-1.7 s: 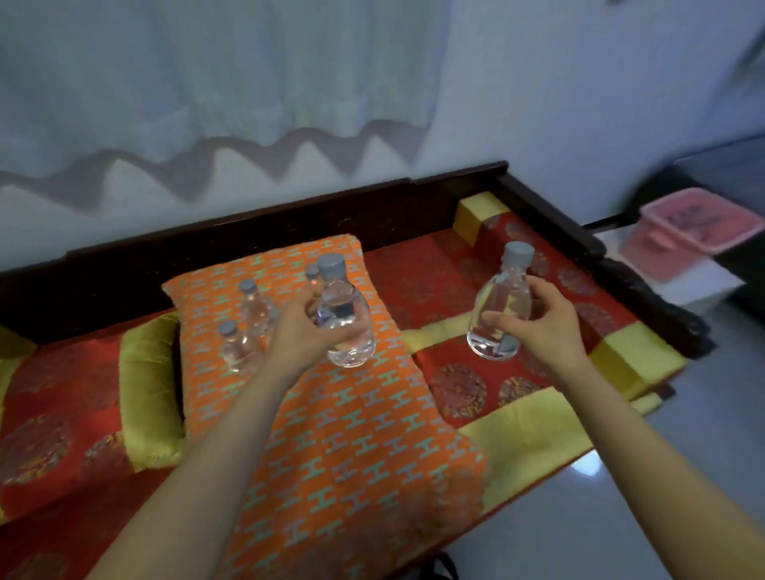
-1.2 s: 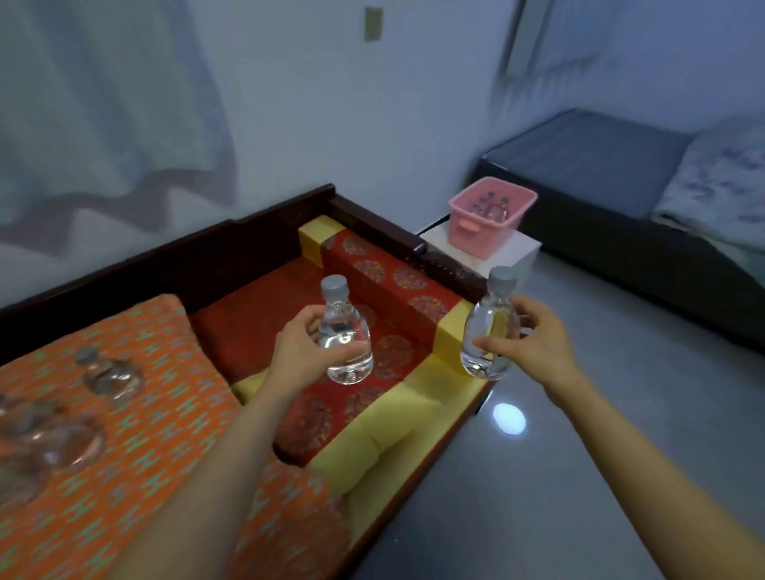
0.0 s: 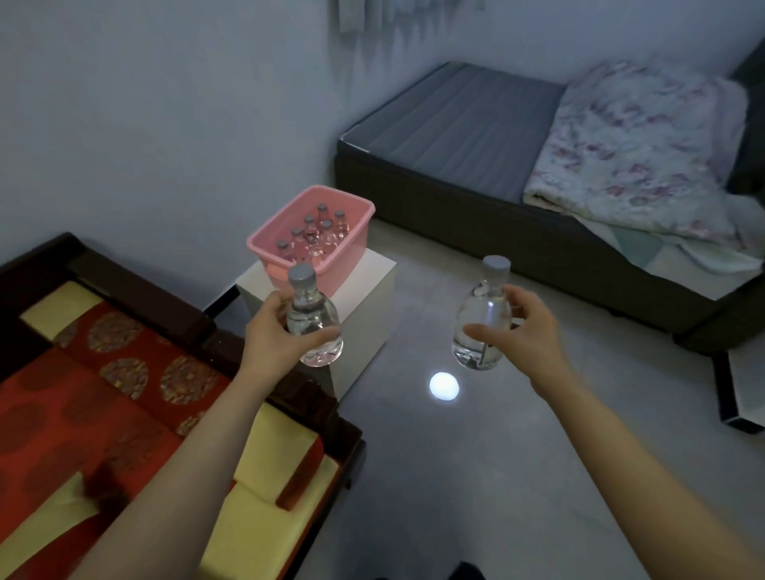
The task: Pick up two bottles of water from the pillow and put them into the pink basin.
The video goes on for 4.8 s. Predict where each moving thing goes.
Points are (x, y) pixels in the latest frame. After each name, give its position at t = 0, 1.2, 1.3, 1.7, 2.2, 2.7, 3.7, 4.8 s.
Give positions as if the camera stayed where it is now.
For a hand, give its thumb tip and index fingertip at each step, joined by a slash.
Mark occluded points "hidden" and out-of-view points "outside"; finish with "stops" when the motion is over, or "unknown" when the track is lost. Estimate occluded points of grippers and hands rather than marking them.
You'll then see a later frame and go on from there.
clear water bottle with gray cap: (312, 318) (313, 174) (306, 172) (292, 198) (299, 245) (301, 250) (299, 220) hidden
clear water bottle with gray cap: (484, 317) (369, 140) (355, 139) (321, 173) (312, 232) (311, 230) (311, 209) hidden
left hand: (338, 335)/(307, 302) (326, 194)/(297, 185) (319, 191)/(290, 187) (309, 212)/(282, 208) (308, 252)/(291, 254) (310, 255)/(292, 257) (275, 197)/(262, 202) unknown
right hand: (466, 326)/(493, 289) (363, 171)/(364, 153) (349, 170)/(350, 153) (321, 201)/(318, 187) (320, 251)/(310, 243) (316, 249)/(310, 243) (298, 177)/(292, 174) (2, 485)/outside

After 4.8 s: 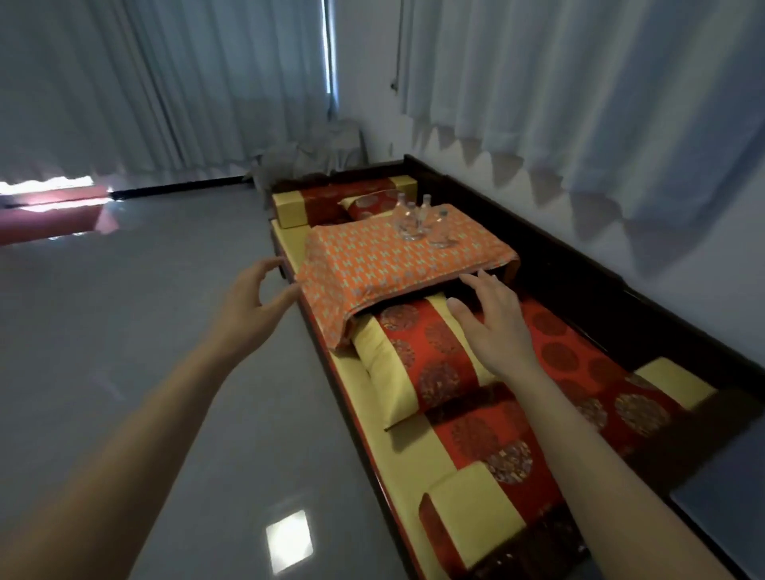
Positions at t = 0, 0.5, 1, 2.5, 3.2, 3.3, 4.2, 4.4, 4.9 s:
clear water bottle with gray cap: (400, 214) (400, 214) (400, 214) (400, 214) (394, 209) (394, 206) (401, 195) (396, 213) (401, 287)
clear water bottle with gray cap: (411, 222) (411, 222) (411, 222) (411, 222) (405, 215) (406, 214) (384, 221) (358, 244) (288, 355)
left hand: (298, 285)/(280, 260) (225, 217)/(209, 199) (217, 187)/(204, 176) (384, 203)/(395, 196) (390, 212)/(401, 203) (389, 208)/(399, 202) (390, 197)/(405, 191) (382, 215)/(402, 209) (381, 287)/(410, 287)
right hand: (450, 298)/(460, 273) (334, 225)/(343, 211) (316, 196)/(323, 185) (397, 222)/(421, 220) (396, 214)/(411, 210) (397, 214)/(412, 208) (383, 214)/(392, 217) (360, 237)/(368, 240) (298, 337)/(297, 365)

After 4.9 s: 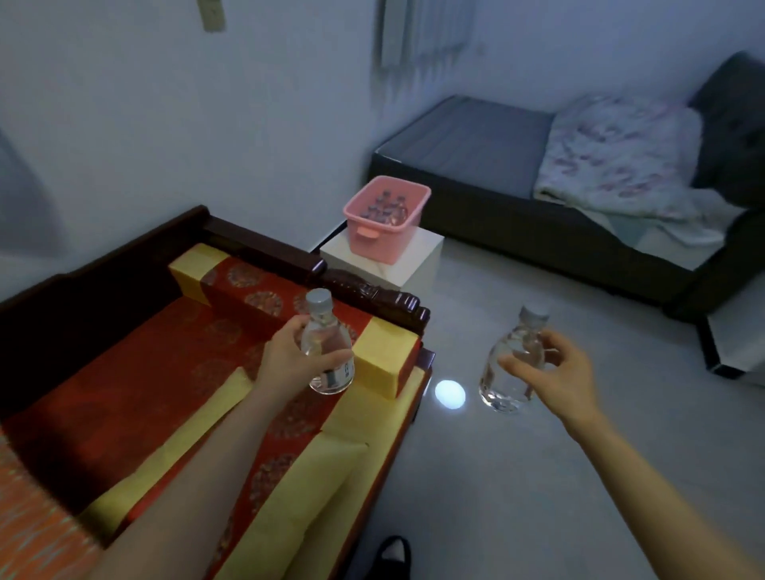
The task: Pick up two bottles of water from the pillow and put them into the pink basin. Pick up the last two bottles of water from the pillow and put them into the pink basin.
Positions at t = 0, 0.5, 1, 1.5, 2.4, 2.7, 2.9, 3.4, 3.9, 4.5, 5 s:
clear water bottle with gray cap: (326, 344) (416, 237) (454, 185) (442, 163) (406, 174) (402, 181) (403, 189) (406, 206) (406, 206) (423, 164) hidden
clear water bottle with gray cap: (514, 362) (525, 247) (528, 183) (493, 147) (417, 170) (410, 186) (411, 198) (412, 206) (411, 207) (429, 158) hidden
left hand: (349, 357)/(327, 328) (426, 255)/(415, 239) (458, 204)/(445, 189) (445, 181)/(430, 171) (414, 186)/(391, 181) (409, 188)/(389, 192) (406, 197)/(394, 197) (408, 215)/(404, 214) (404, 217)/(401, 214) (368, 143)/(356, 139) (414, 162)/(386, 173)
right hand: (497, 362)/(514, 340) (512, 248)/(530, 228) (516, 190)/(529, 171) (486, 156)/(489, 139) (417, 178)/(410, 170) (411, 192)/(406, 186) (412, 199)/(408, 197) (415, 202)/(412, 203) (417, 202)/(411, 206) (383, 132)/(372, 131) (379, 149)/(353, 131)

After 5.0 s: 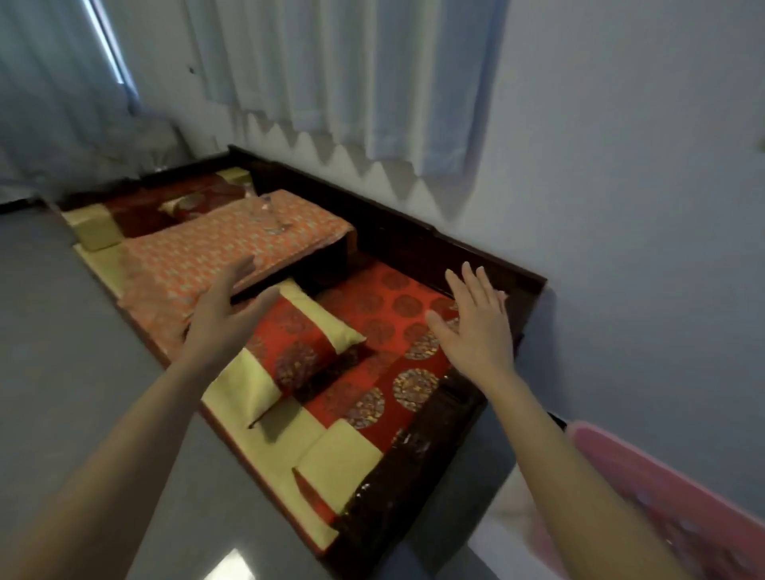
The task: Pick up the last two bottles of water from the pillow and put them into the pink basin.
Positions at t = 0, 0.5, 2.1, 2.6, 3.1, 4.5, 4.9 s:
clear water bottle with gray cap: (252, 200) (252, 200) (252, 200) (252, 200) (245, 205) (217, 190) (194, 249)
clear water bottle with gray cap: (271, 216) (271, 216) (271, 216) (271, 216) (265, 221) (205, 227) (111, 340)
left hand: (278, 285)/(255, 251) (38, 286)/(6, 261) (145, 172)/(147, 161) (209, 187)/(218, 173) (238, 206)/(250, 194) (212, 175)/(215, 183) (180, 229)/(199, 238)
right hand: (428, 308)/(449, 268) (216, 274)/(236, 248) (201, 201)/(220, 193) unknown

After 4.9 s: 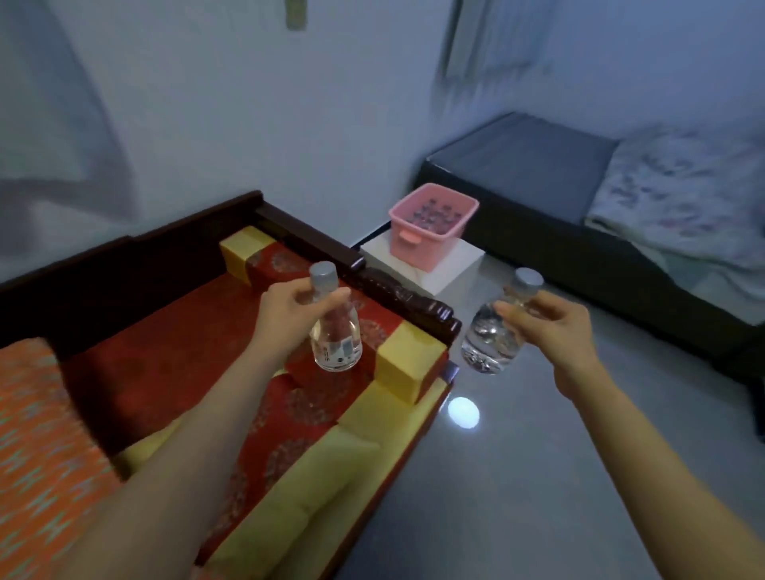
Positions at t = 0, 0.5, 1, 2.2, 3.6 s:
clear water bottle with gray cap: (333, 321) (468, 250) (508, 193) (449, 190) (439, 228)
clear water bottle with gray cap: (498, 325) (588, 273) (589, 211) (472, 181) (444, 233)
left hand: (348, 291)/(341, 290) (479, 229)/(473, 229) (516, 181)/(513, 178) (458, 181)/(447, 181) (438, 225)/(439, 224)
right hand: (495, 308)/(500, 293) (594, 253)/(598, 246) (593, 194)/(595, 187) (473, 173)/(472, 165) (449, 222)/(446, 226)

